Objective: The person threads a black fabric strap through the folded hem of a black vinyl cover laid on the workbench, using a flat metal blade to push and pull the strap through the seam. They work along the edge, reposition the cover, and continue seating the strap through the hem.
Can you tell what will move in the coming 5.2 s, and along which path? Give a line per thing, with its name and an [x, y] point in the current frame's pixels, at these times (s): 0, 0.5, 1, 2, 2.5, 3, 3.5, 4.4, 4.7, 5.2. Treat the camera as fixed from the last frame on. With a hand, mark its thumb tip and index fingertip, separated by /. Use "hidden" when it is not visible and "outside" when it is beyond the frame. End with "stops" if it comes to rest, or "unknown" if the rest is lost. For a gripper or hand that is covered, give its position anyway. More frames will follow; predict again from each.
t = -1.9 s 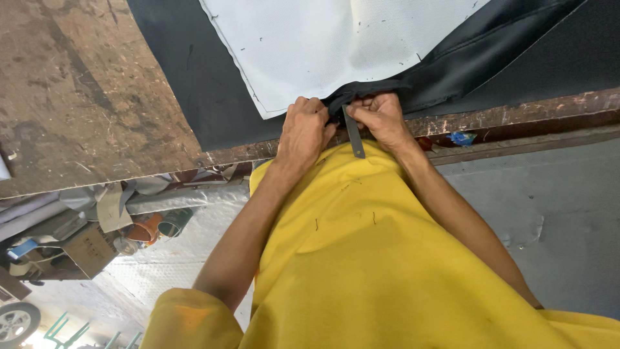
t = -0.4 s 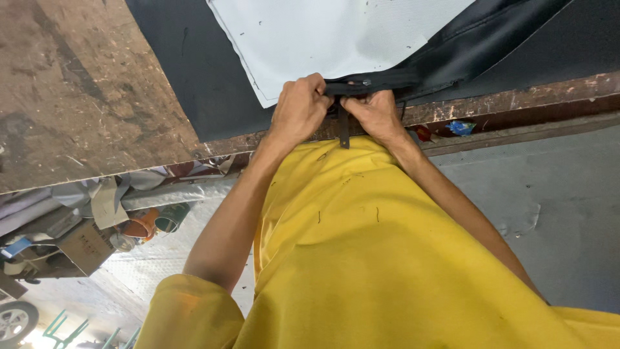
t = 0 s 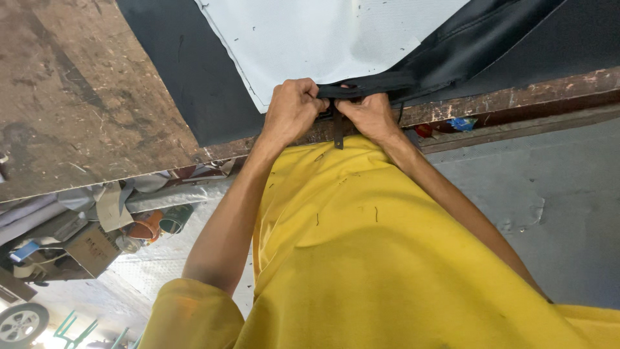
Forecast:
flat metal blade: [338, 125] [334, 124] [330, 125] [328, 125] [329, 125] [332, 123] [329, 125] [325, 123] stops
black fabric strap: [344, 91] [337, 94] [329, 88] [328, 95] [329, 97] [326, 91] [326, 92] [319, 87] [313, 85] [318, 82]
left hand: [322, 105]/[308, 110] [312, 101]/[309, 105] [308, 98]/[300, 104] [305, 98]/[301, 103] [304, 103]/[301, 107] [303, 95]/[301, 100] [305, 96]/[302, 100] [297, 85]/[295, 90] [293, 84]/[291, 88] [294, 79]/[294, 81]
right hand: [339, 100]/[342, 100] [336, 99]/[339, 94] [329, 100]/[332, 104] [328, 97]/[333, 107] [328, 97]/[333, 104] [331, 99]/[332, 104] [328, 96]/[331, 108] [325, 97]/[328, 105] [321, 94]/[326, 102] [325, 95]/[329, 100]

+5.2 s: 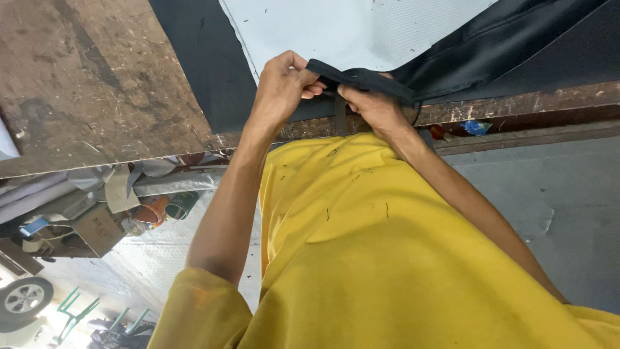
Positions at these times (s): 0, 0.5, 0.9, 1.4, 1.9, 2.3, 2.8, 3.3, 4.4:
flat metal blade: [340, 114] [402, 128] [480, 117] [548, 92] outside outside outside outside outside
black vinyl cover with white backing: [386, 41] [398, 32] [422, 15] outside outside outside outside outside outside
left hand: [311, 71]/[311, 73] [337, 78]/[330, 61] [341, 98]/[330, 98] [311, 107]/[320, 111] [310, 117]/[303, 116] [391, 89]/[381, 71] [390, 98]/[378, 97] [298, 87]/[297, 74] [343, 77]/[359, 15]
right hand: [341, 89]/[345, 95] [393, 106]/[388, 99] [475, 89]/[467, 77] [542, 57]/[534, 41] outside outside outside outside outside

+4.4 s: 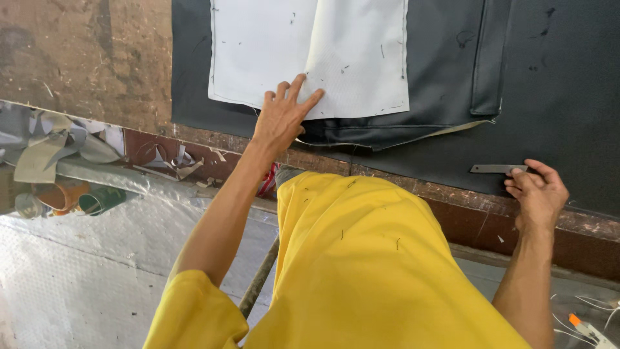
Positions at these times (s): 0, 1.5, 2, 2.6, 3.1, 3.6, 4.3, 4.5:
flat metal blade: [498, 169] [514, 158] [522, 158] stops
black vinyl cover with white backing: [354, 66] [349, 50] [353, 46] [335, 59] [331, 60] [339, 44] [335, 55] [331, 61]
black fabric strap: hidden hidden [266, 101] [238, 61] hidden hidden [242, 64] [242, 64]
left hand: [297, 127]/[319, 89] [353, 163]/[351, 151] [312, 126]/[280, 77] [259, 110]/[229, 65] [395, 161]/[399, 123] [394, 118]/[393, 120] [360, 175]/[373, 162] [354, 183]/[362, 165]
right hand: [517, 171]/[528, 162] [526, 137]/[546, 129] [471, 113]/[481, 98] [408, 151]/[408, 138] [413, 157]/[418, 144] [422, 125]/[431, 103] [416, 159]/[414, 152] [415, 174]/[412, 164]

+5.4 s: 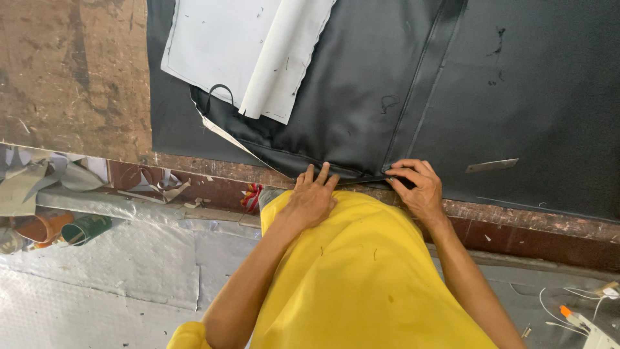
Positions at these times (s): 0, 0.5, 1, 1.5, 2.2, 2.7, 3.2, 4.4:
left hand: [335, 202]/[335, 175] [333, 202]/[335, 175] [335, 199]/[335, 173] [254, 169]/[256, 157] [280, 159]/[278, 146] [297, 145]/[296, 144] [301, 146]/[301, 142] [384, 159]/[391, 153]
right hand: [390, 180]/[389, 172] [392, 179]/[389, 171] [392, 179]/[390, 171] [391, 179]/[391, 170] [397, 165]/[398, 161] stops

